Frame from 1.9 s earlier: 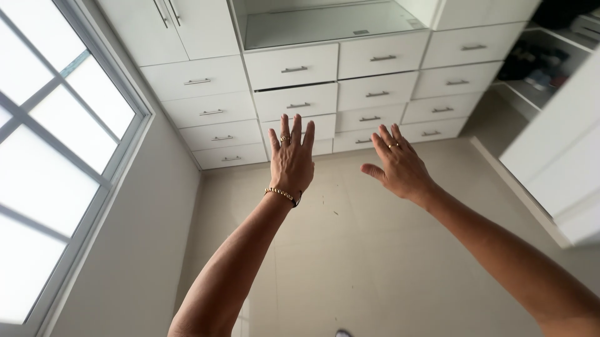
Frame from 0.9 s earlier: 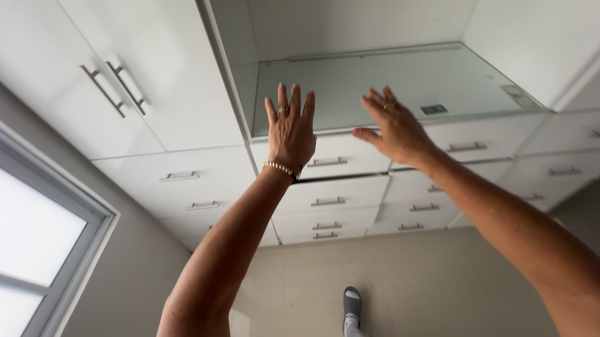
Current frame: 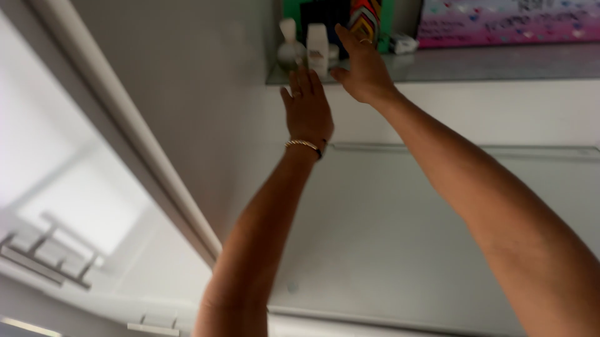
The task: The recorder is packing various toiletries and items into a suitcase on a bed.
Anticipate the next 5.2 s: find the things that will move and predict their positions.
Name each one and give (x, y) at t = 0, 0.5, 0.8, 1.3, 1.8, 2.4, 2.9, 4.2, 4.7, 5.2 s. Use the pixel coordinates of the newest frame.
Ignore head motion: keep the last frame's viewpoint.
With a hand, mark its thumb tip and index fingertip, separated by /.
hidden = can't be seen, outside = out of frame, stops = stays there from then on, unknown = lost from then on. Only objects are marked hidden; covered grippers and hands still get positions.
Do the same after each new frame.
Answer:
white ISDIN sunscreen bottle: (318, 50) (320, 47) (314, 68) (245, 163) outside hidden hidden hidden hidden hidden
left hand: (317, 108)/(310, 70) (336, 80)/(299, 52) (323, 94)/(318, 83) (276, 195)/(255, 176) outside unknown
right hand: (331, 73)/(340, 29) (315, 44)/(313, 10) (315, 46)/(301, 30) (266, 182)/(236, 172) outside unknown

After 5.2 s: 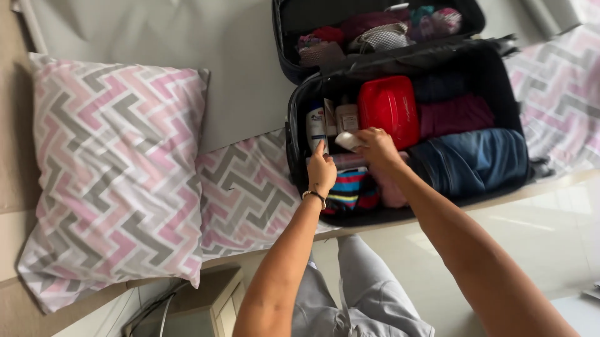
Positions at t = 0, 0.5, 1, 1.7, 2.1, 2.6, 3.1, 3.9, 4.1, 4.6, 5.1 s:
left hand: (328, 158)/(322, 139) (330, 147)/(330, 147) (339, 164)/(333, 144) (478, 181)/(530, 141) outside outside unknown
right hand: (356, 150)/(354, 133) (355, 157)/(346, 148) (354, 155)/(346, 140) (559, 245)/(585, 205) outside outside unknown

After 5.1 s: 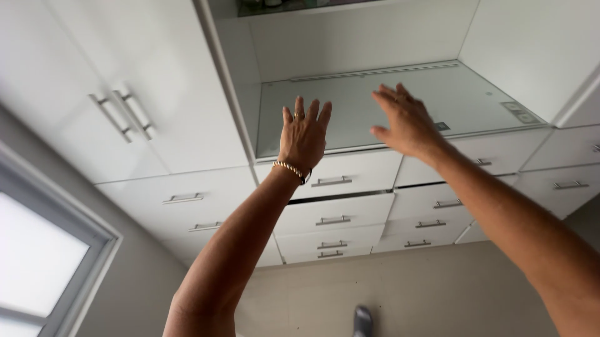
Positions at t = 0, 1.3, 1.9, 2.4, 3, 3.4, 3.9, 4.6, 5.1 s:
Protex soap bar: hidden (373, 173) (383, 164) (421, 194) (573, 263) outside hidden hidden hidden
left hand: (320, 138)/(328, 101) (367, 194)/(355, 176) (374, 188)/(363, 170) (363, 196)/(360, 177) (526, 253)/(561, 255) outside unknown
right hand: (373, 131)/(376, 92) (372, 188)/(373, 170) (375, 177)/(384, 161) (439, 215)/(444, 189) (590, 298)/outside outside unknown

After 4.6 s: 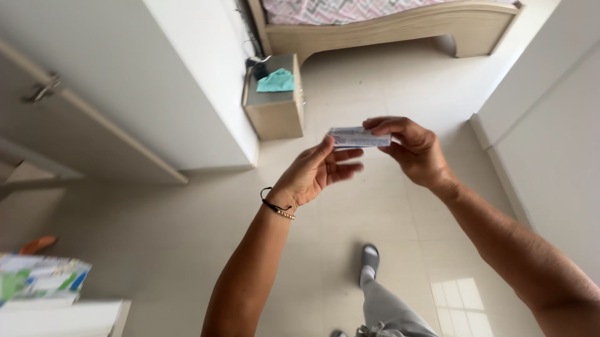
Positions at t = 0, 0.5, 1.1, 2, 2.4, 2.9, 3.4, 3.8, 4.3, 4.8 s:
Protex soap bar: (360, 138) (402, 43) outside outside outside outside outside outside outside outside
left hand: (327, 136)/(351, 140) (389, 40)/(393, 36) outside outside outside outside outside outside outside outside
right hand: (379, 144)/(374, 132) (424, 38)/(414, 33) outside outside outside outside outside outside outside outside

